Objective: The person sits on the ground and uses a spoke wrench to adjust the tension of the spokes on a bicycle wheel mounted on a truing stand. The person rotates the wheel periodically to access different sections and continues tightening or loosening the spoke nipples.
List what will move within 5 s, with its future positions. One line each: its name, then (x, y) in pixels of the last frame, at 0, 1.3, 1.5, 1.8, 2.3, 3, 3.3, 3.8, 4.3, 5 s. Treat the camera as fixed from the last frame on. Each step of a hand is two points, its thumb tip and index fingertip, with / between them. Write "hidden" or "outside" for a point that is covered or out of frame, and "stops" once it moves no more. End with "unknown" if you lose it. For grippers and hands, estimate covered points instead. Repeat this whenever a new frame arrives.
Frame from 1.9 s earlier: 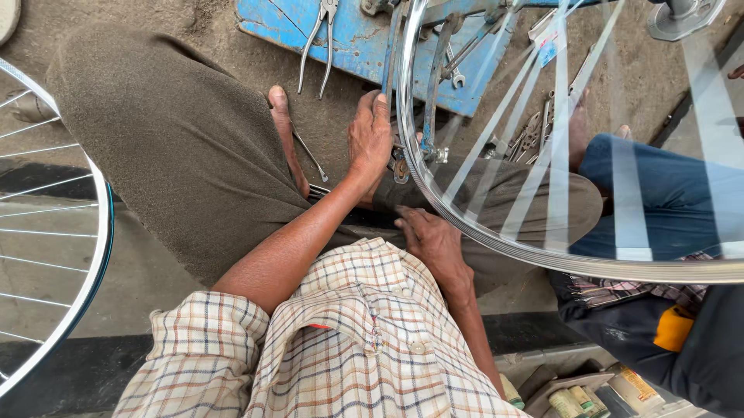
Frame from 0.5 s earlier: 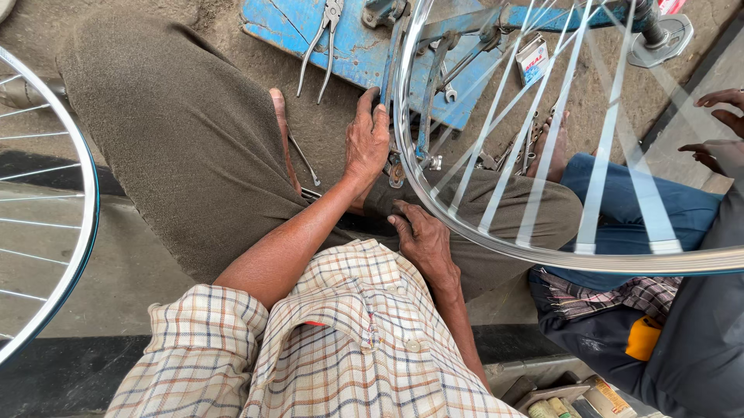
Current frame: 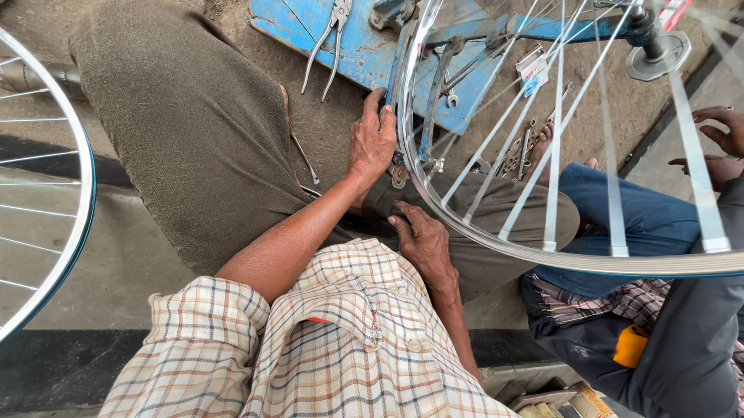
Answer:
blue-rimmed bicycle wheel: (570, 122) (566, 122) (563, 124) (571, 130) (578, 133) (584, 136) (585, 136) (580, 136) (584, 137) (603, 145)
left hand: (389, 108)/(381, 90) (392, 113)/(382, 90) (391, 112)/(381, 89) (392, 113)/(383, 89) (393, 113)/(383, 87) (394, 113)/(384, 88) (391, 113)/(383, 91) (394, 111)/(384, 88) (393, 112)/(384, 87) (405, 92)/(373, 69)
right hand: (392, 219)/(396, 205) (437, 214)/(448, 199) (508, 248)/(514, 231) (537, 257)/(544, 242) (435, 211)/(446, 195) (537, 259)/(544, 246) (557, 266)/(560, 248) (427, 194)/(434, 178) (465, 229)/(471, 217) (482, 235)/(486, 220)

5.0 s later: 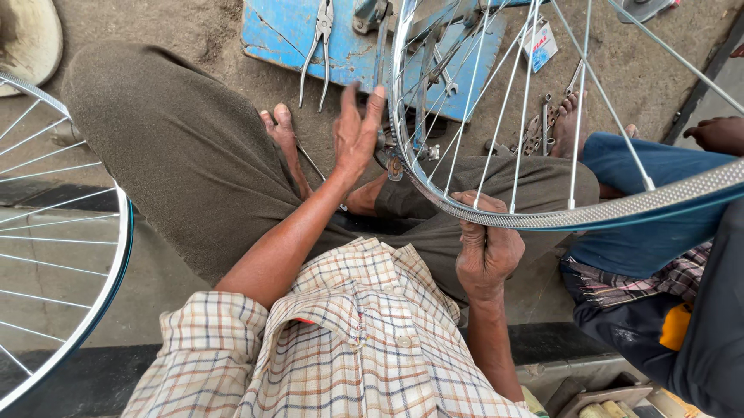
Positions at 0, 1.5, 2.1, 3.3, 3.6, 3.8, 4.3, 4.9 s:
blue-rimmed bicycle wheel: (558, 95) (561, 105) (559, 103) (553, 102) (552, 99) (552, 98) (551, 108) (557, 115)
round metal spoke wrench: hidden (441, 138) (436, 125) (422, 134) (421, 133) (423, 133) (421, 134) (423, 141)
left hand: (380, 88)/(352, 74) (464, 84)/(449, 24) stops
right hand: (464, 212)/(467, 196) (445, 143)/(459, 120) (443, 127)/(453, 110) (437, 136)/(423, 114) (432, 135)/(420, 114) (433, 137)/(423, 117) (429, 138)/(416, 120) (415, 132)/(429, 127)

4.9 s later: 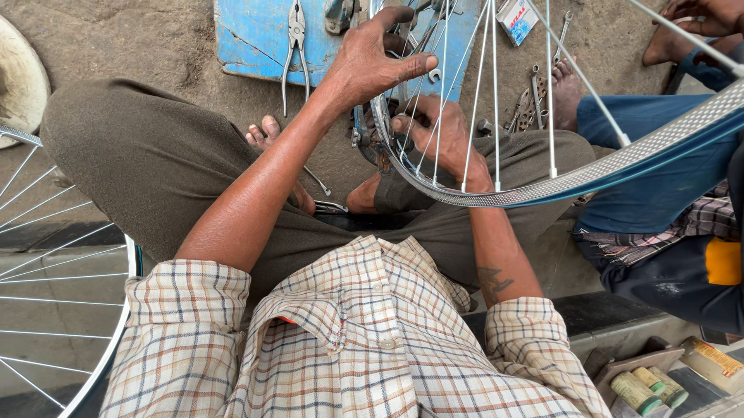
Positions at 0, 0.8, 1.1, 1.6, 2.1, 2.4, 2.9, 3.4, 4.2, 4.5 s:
blue-rimmed bicycle wheel: (532, 81) (534, 93) (530, 92) (532, 94) (533, 94) (533, 95) (534, 94) (528, 100) (528, 97) (529, 90)
round metal spoke wrench: (402, 131) (400, 124) (401, 126) (400, 128) (400, 123) (398, 120) (400, 120) (426, 116) (406, 130) (408, 131)
left hand: (430, 69)/(406, 10) (429, 72)/(411, 11) (431, 76)/(411, 10) (431, 77)/(412, 7) (429, 77)/(411, 7) (426, 76)/(409, 9) (418, 67)/(402, 27) (400, 69)/(403, 63) (399, 66)/(386, 70) (413, 70)/(411, 80)
right hand: (392, 124)/(407, 116) (384, 106)/(389, 99) (411, 138)/(396, 113) (412, 138)/(398, 113) (390, 128)/(398, 109) (404, 121)/(397, 105) (403, 118)/(397, 104) (431, 116)/(435, 101) (408, 135)/(416, 120) (409, 136)/(418, 122)

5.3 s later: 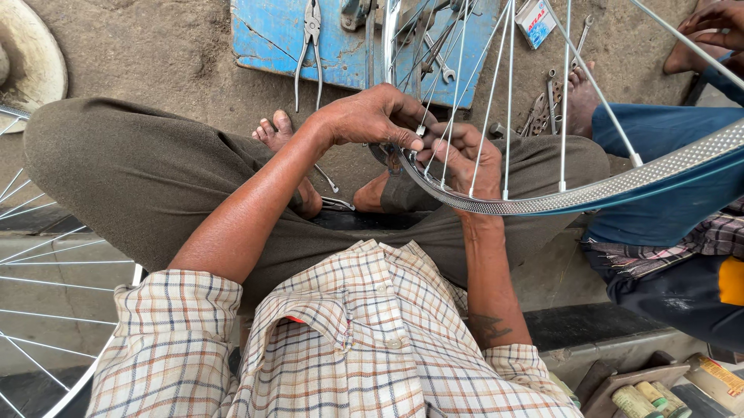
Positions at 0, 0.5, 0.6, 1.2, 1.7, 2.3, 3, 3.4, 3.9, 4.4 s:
blue-rimmed bicycle wheel: (542, 88) (539, 85) (539, 84) (539, 84) (540, 91) (542, 106) (543, 108) (541, 100) (547, 83) (566, 38)
round metal spoke wrench: (425, 140) hidden hidden hidden (421, 124) (458, 133) hidden hidden (414, 130) hidden
left hand: (416, 151)/(429, 126) (419, 135)/(404, 128) (421, 134)/(403, 126) (417, 123)/(403, 112) (435, 107)/(413, 38) (430, 108)/(413, 14) (443, 128)/(420, 36) (443, 121)/(420, 39) (421, 112)/(426, 83) (422, 150)/(436, 129)
right hand: (437, 144)/(437, 130) (430, 154)/(423, 135) (426, 151)/(419, 133) (410, 132)/(412, 103) (425, 111)/(427, 94) (463, 131)/(469, 118) (427, 130)/(435, 112) (414, 132)/(424, 113) (407, 126)/(416, 110) (466, 136)/(465, 124)

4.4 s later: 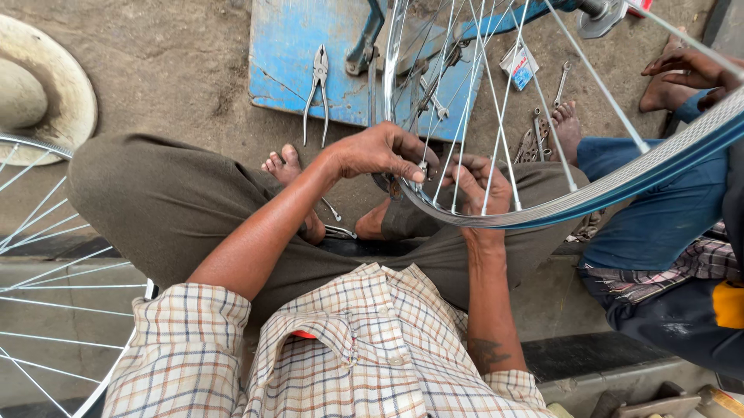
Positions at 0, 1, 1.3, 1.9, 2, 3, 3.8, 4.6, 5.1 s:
blue-rimmed bicycle wheel: (541, 84) (531, 9) (533, 2) (510, 78) (508, 79) (414, 101) (414, 101) (414, 101) (375, 86)
left hand: (418, 182)/(431, 163) (408, 154)/(392, 140) (401, 146)/(391, 135) (417, 113)/(408, 97) (419, 110)/(411, 101) (404, 121)/(397, 115) (335, 103)/(331, 76) (339, 184)/(314, 172) (382, 242)/(373, 225)
right hand: (458, 168)/(457, 158) (415, 169)/(411, 148) (412, 167)/(408, 143) (406, 150)/(402, 141) (404, 147)/(399, 139) (430, 102)/(423, 98) (477, 126)/(477, 116) (413, 214)/(401, 215) (393, 234)/(381, 232)

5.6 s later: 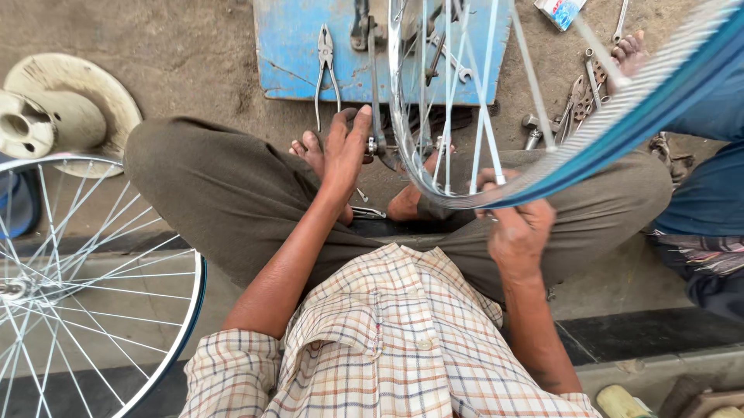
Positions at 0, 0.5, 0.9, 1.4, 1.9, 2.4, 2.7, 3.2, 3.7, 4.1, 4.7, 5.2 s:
blue-rimmed bicycle wheel: (535, 81) (496, 74) (531, 69) (544, 52) (544, 52) (512, 42) (476, 46) (462, 22) stops
left hand: (364, 109)/(357, 110) (365, 96)/(368, 105) (359, 95)/(368, 103) (362, 100)/(372, 105) (364, 100)/(376, 105) (363, 98)/(379, 104) (366, 97)/(380, 103) (368, 95)/(377, 103) (370, 94)/(379, 101) stops
right hand: (491, 192)/(488, 183) (635, 186)/(601, 166) (444, 200)/(438, 178) (416, 215)/(417, 196) (421, 210)/(423, 194) (620, 152)/(598, 118) (592, 211)/(614, 153) (419, 204)/(420, 187) (419, 206)/(419, 189) (420, 205)/(421, 188) stops

